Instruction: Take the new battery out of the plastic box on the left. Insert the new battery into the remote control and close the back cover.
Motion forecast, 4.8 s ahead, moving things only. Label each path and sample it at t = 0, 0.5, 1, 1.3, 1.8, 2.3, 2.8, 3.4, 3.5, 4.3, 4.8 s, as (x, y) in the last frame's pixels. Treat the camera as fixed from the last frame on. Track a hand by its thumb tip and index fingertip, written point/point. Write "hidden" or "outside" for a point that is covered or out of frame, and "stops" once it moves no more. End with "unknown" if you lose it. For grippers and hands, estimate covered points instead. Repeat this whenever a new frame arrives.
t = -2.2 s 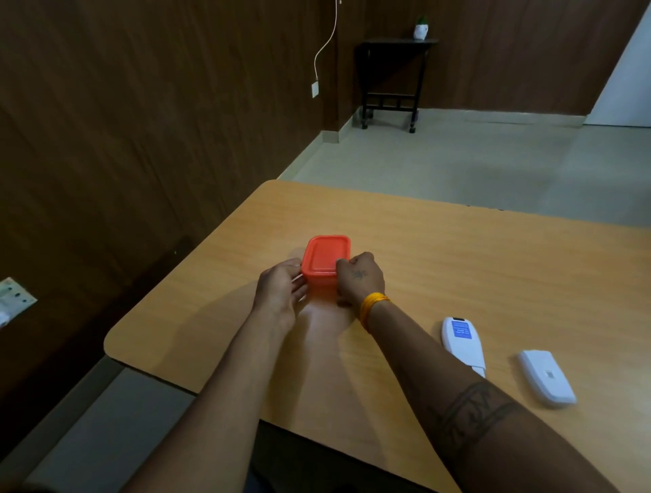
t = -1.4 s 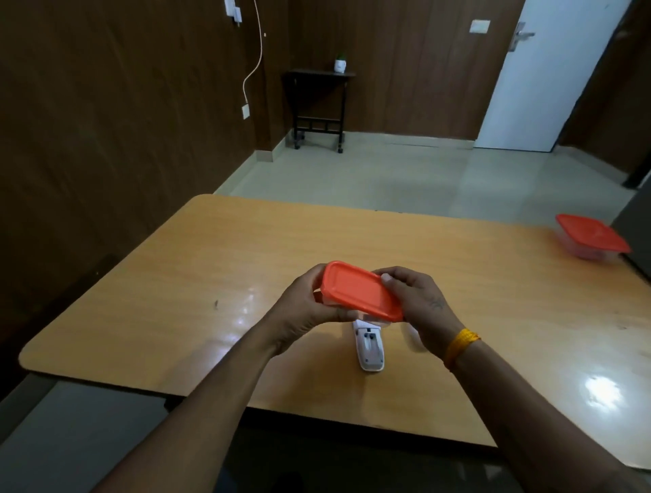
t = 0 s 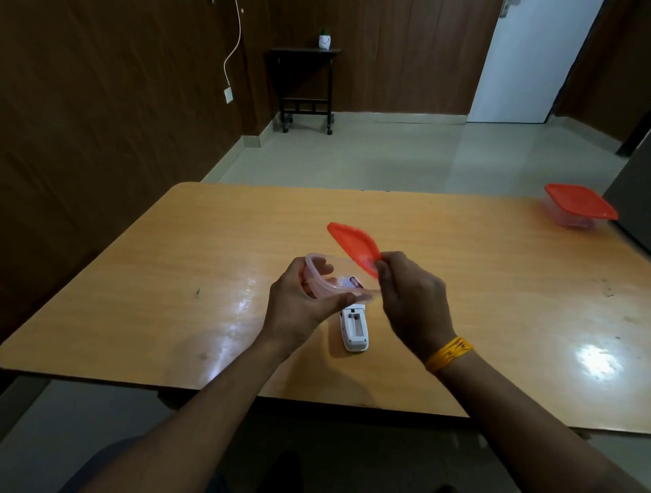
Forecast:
red plastic lid: (355, 247) (375, 272) (293, 302) (283, 311) (283, 317) stops
clear plastic box: (336, 284) (292, 278) (232, 293) (228, 292) (229, 299) stops
small blue battery: (354, 282) (301, 277) (248, 285) (246, 286) (256, 289) (252, 288) (248, 286) (227, 281) (227, 280) (235, 266) (342, 317)
small blue battery: hidden hidden hidden hidden hidden hidden (250, 297) (250, 300) (250, 299) (313, 304) (358, 308)
left hand: (353, 296)/(325, 260) (312, 286)/(267, 256) (253, 306)/(195, 291) (247, 298)/(188, 286) (246, 288)/(248, 291) (251, 287)/(253, 282) (238, 286)/(236, 286) (211, 283)/(213, 282) (210, 282)/(214, 281) (231, 271)/(240, 260) (339, 321)/(347, 311)
right hand: (383, 261)/(381, 262) (401, 263)/(392, 273) (318, 281)/(317, 277) (307, 295)/(312, 294) (275, 288)/(278, 287) (263, 288)/(252, 286) (261, 283)/(250, 285) (247, 295)/(241, 286) (246, 297)/(241, 286) (259, 270)/(251, 270) (363, 308)/(355, 299)

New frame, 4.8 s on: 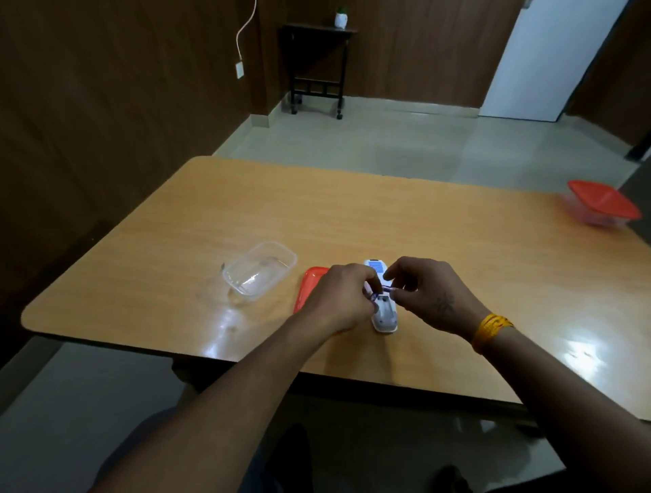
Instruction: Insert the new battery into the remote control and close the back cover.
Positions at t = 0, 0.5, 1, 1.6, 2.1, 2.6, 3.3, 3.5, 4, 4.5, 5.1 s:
small blue battery: (373, 297) (374, 313) (374, 314) (372, 314) (372, 310) (389, 286) (380, 304) (380, 304) (380, 305) hidden hidden
small blue battery: (389, 289) (388, 303) (383, 304) (379, 305) (384, 306) (392, 308) (392, 308) (392, 308) (392, 308) hidden hidden
white remote control: (381, 297) (381, 297) (381, 297) (379, 293) (381, 294) (384, 296) (381, 293) (381, 293) (382, 293) (389, 295) (396, 282)
left hand: (371, 301)/(379, 291) (383, 317)/(374, 280) (377, 318)/(375, 282) (387, 319)/(375, 280) (374, 317)/(373, 287) (382, 279)/(378, 283) (396, 323)/(377, 305) (396, 324)/(375, 300) (395, 322)/(374, 300) (407, 281)/(374, 280) (394, 289)/(378, 281)
right hand: (394, 290)/(386, 280) (388, 299)/(393, 287) (382, 289)/(384, 289) (378, 298)/(379, 298) (394, 297)/(389, 291) (391, 296)/(388, 283) (387, 305)/(386, 306) (389, 310)/(386, 309) (387, 309)/(394, 309) (429, 282)/(438, 284) (442, 288)/(452, 279)

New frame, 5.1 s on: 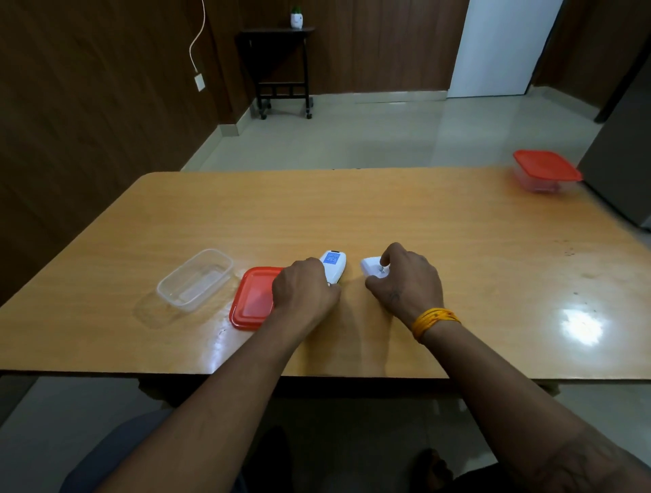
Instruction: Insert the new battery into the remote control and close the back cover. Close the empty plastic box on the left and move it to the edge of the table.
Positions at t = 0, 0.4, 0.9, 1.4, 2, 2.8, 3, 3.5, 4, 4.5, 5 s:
red plastic lid: (255, 297) (255, 297) (255, 297) (255, 297) (255, 297) (255, 297) (255, 297) (281, 279) (267, 254) (224, 255) (211, 277)
white remote control: (331, 274) (327, 255) (322, 240) (318, 238) (335, 243) (344, 275) (345, 275) (340, 273) stops
white battery cover: (374, 267) (368, 254) (334, 261) (326, 261) (341, 268) (346, 292) (347, 292) (349, 291) stops
left hand: (330, 282)/(315, 276) (348, 256)/(335, 253) (295, 215)/(322, 218) (297, 218)/(332, 226) (304, 215)/(355, 230) (339, 279)/(332, 269) (340, 276)/(333, 267) (296, 288)/(265, 279) (255, 267)/(251, 274) (192, 236)/(196, 234) (171, 265)/(180, 258)
right hand: (375, 275)/(386, 265) (367, 263)/(381, 256) (330, 270)/(340, 245) (323, 273)/(333, 247) (342, 243)/(346, 239) (357, 274)/(358, 269) (355, 273)/(359, 269) (303, 269)/(306, 264) (288, 280)/(292, 280) (231, 261)/(233, 267) (214, 274)/(227, 277)

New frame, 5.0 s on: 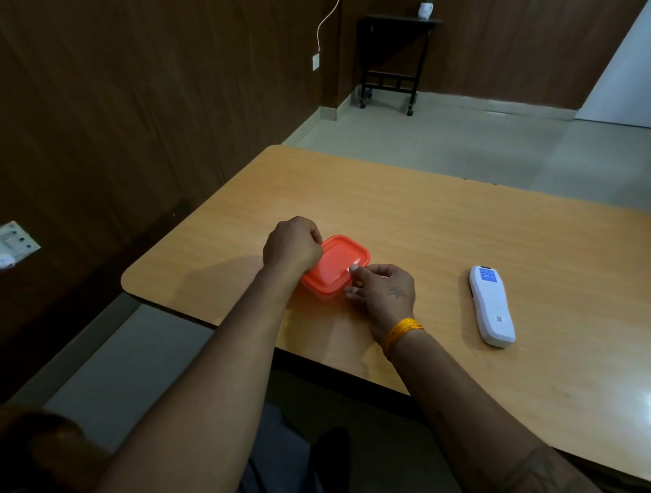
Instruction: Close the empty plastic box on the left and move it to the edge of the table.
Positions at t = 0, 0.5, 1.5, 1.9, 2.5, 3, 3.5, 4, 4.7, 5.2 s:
red plastic lid: (335, 264) (348, 254) (350, 263) (342, 261) (255, 254) (183, 248) (176, 252) (159, 248) stops
clear plastic box: (328, 292) (340, 288) (347, 291) (338, 291) (255, 289) (186, 274) (181, 282) (158, 271) stops
white remote control: (491, 305) (491, 305) (491, 305) (491, 305) (491, 305) (491, 305) (491, 305) (491, 305) (488, 303) (488, 290)
left hand: (311, 245)/(319, 241) (332, 216)/(317, 235) (346, 204)/(346, 247) (334, 204)/(334, 243) (221, 251)/(227, 241) (134, 243)/(144, 233) (124, 246)/(127, 234) (201, 226)/(208, 221) (463, 267)/(466, 269) (478, 266)/(483, 267)
right hand: (351, 266)/(361, 271) (367, 257)/(363, 263) (373, 212)/(358, 256) (368, 220)/(355, 248) (270, 224)/(273, 240) (197, 250)/(196, 247) (187, 245)/(184, 251) (255, 233)/(247, 244) (507, 283)/(495, 284) (481, 291)/(507, 287)

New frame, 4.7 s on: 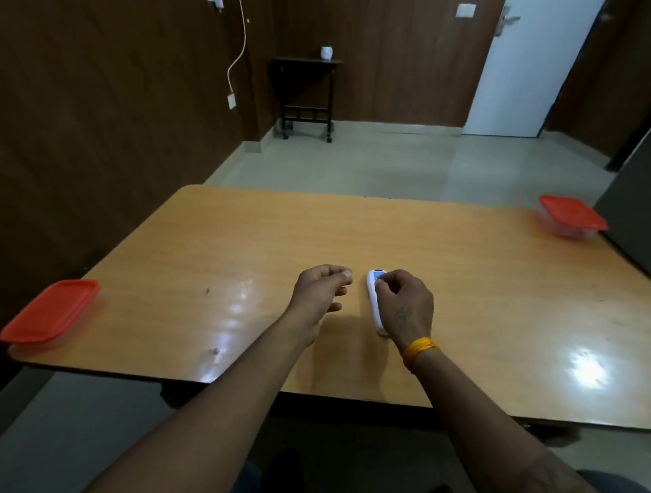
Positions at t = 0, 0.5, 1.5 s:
white remote control: (376, 300) (381, 288) (351, 251)
left hand: (347, 273)/(351, 275) (363, 270)/(369, 270) (341, 255)/(342, 246)
right hand: (384, 280)/(377, 283) (371, 291)/(393, 283) (362, 249)/(357, 250)

